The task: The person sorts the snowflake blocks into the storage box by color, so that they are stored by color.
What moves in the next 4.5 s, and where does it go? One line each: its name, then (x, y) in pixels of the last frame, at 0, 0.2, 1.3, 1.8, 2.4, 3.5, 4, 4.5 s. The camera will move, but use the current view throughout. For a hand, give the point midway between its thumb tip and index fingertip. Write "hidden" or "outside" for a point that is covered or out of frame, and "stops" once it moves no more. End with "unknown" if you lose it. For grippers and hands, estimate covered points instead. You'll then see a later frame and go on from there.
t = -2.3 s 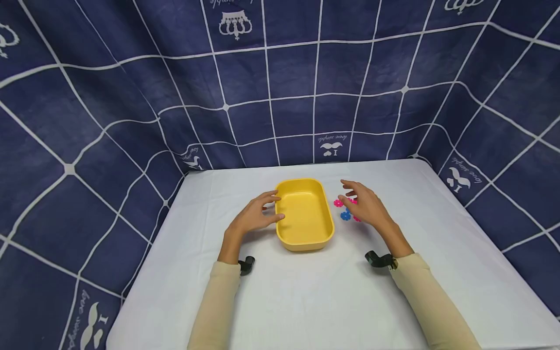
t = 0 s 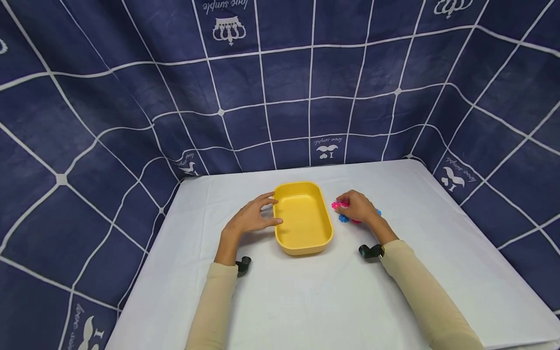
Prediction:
pink snowflake block: (336, 205) (336, 206) (336, 203) (336, 195) (333, 193) (307, 199) (296, 204) (291, 207)
right hand: (336, 206) (335, 207) (336, 205) (336, 196) (332, 194) (305, 202) (294, 207) (289, 211)

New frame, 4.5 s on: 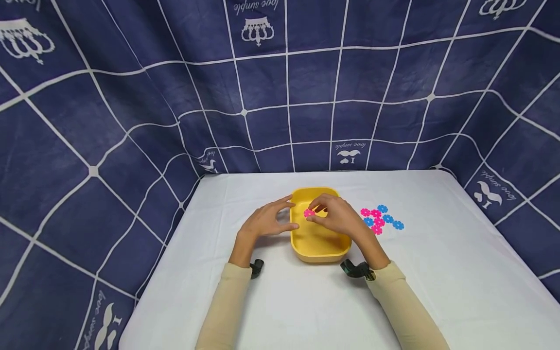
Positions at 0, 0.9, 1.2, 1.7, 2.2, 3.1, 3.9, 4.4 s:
pink snowflake block: (309, 213) (303, 215) (304, 219) (304, 230) (304, 240) (306, 246) stops
right hand: (306, 217) (301, 218) (302, 222) (302, 233) (301, 243) (303, 249) (303, 242) (306, 232)

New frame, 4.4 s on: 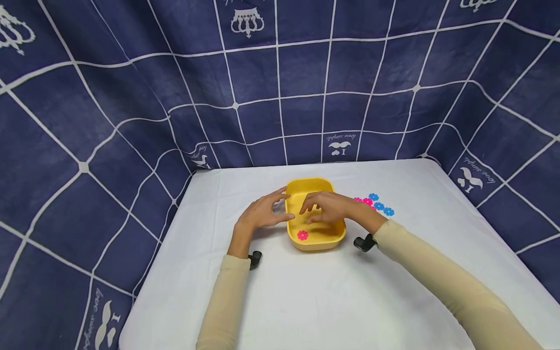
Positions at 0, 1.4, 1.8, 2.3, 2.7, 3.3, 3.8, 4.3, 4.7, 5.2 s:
right hand: (301, 221) (332, 202) (346, 199) (357, 196) (357, 201) (359, 207) (368, 215) (368, 219) stops

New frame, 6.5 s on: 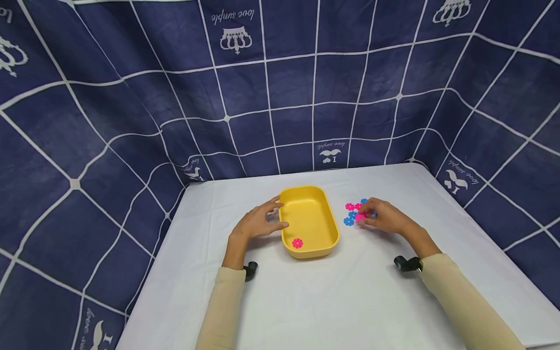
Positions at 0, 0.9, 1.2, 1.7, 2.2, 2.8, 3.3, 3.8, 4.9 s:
pink snowflake block: (361, 218) (358, 207) (357, 205) (350, 204) (340, 204) (325, 202) (314, 204) (306, 207) (296, 206)
right hand: (359, 221) (358, 209) (356, 208) (349, 206) (338, 206) (323, 205) (311, 207) (303, 210) (293, 209)

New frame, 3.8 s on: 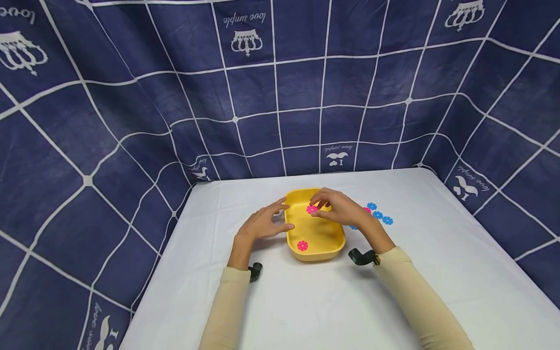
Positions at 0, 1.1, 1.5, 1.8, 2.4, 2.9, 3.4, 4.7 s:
pink snowflake block: (312, 209) (302, 208) (301, 219) (302, 226) (298, 233) (300, 236) stops
right hand: (309, 212) (298, 211) (299, 221) (299, 229) (295, 236) (296, 238) (297, 238) (295, 228)

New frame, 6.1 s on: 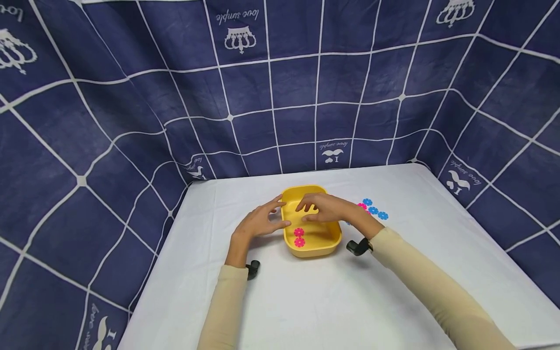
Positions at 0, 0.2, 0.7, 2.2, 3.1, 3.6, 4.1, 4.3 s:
right hand: (297, 218) (301, 215) (318, 206) (356, 198) (362, 195) (360, 204) (354, 207) (352, 207)

